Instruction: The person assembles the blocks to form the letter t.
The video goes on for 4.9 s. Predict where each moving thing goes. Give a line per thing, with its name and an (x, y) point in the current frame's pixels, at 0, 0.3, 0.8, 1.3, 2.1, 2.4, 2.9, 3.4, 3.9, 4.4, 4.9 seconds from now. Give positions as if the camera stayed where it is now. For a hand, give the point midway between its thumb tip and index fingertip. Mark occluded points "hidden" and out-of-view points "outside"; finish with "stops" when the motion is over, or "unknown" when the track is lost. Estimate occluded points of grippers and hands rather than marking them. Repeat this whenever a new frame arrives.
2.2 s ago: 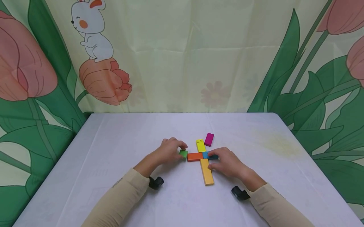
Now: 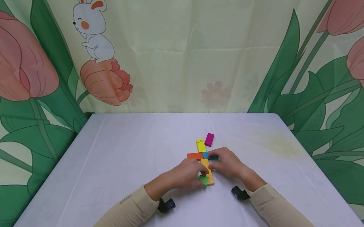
small green block: (204, 180) (207, 185) (211, 189) (214, 193) (214, 193) stops
left hand: (208, 183) (212, 187) (216, 192) (218, 196) (218, 195) (218, 195) (218, 194) stops

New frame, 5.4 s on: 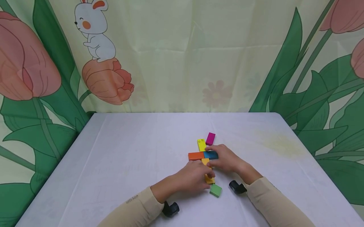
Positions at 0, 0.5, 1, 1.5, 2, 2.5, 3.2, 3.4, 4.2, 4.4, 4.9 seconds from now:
left hand: (215, 186) (206, 177) (207, 172) (208, 165) (208, 163) stops
right hand: (208, 159) (208, 159) (211, 154) (215, 150) (219, 143) (217, 140) (216, 140) (218, 139) stops

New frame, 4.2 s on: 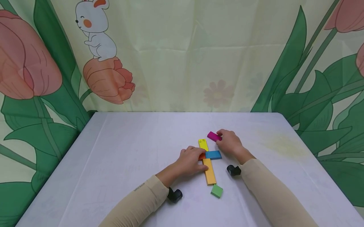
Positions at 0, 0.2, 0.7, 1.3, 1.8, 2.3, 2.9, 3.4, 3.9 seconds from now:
magenta block: (214, 137) (215, 137) (216, 138) (221, 142) (225, 146) (227, 154) (231, 168) (234, 180) (236, 184)
right hand: (219, 139) (219, 139) (221, 139) (225, 142) (229, 147) (231, 156) (234, 170) (237, 182) (240, 186)

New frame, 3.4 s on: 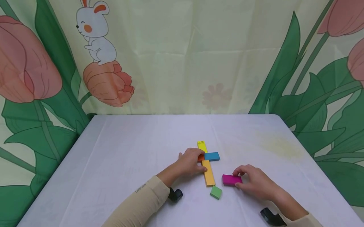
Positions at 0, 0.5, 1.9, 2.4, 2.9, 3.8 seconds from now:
magenta block: (232, 180) (234, 185) (233, 193) stops
right hand: (236, 182) (238, 187) (238, 195) (236, 195) stops

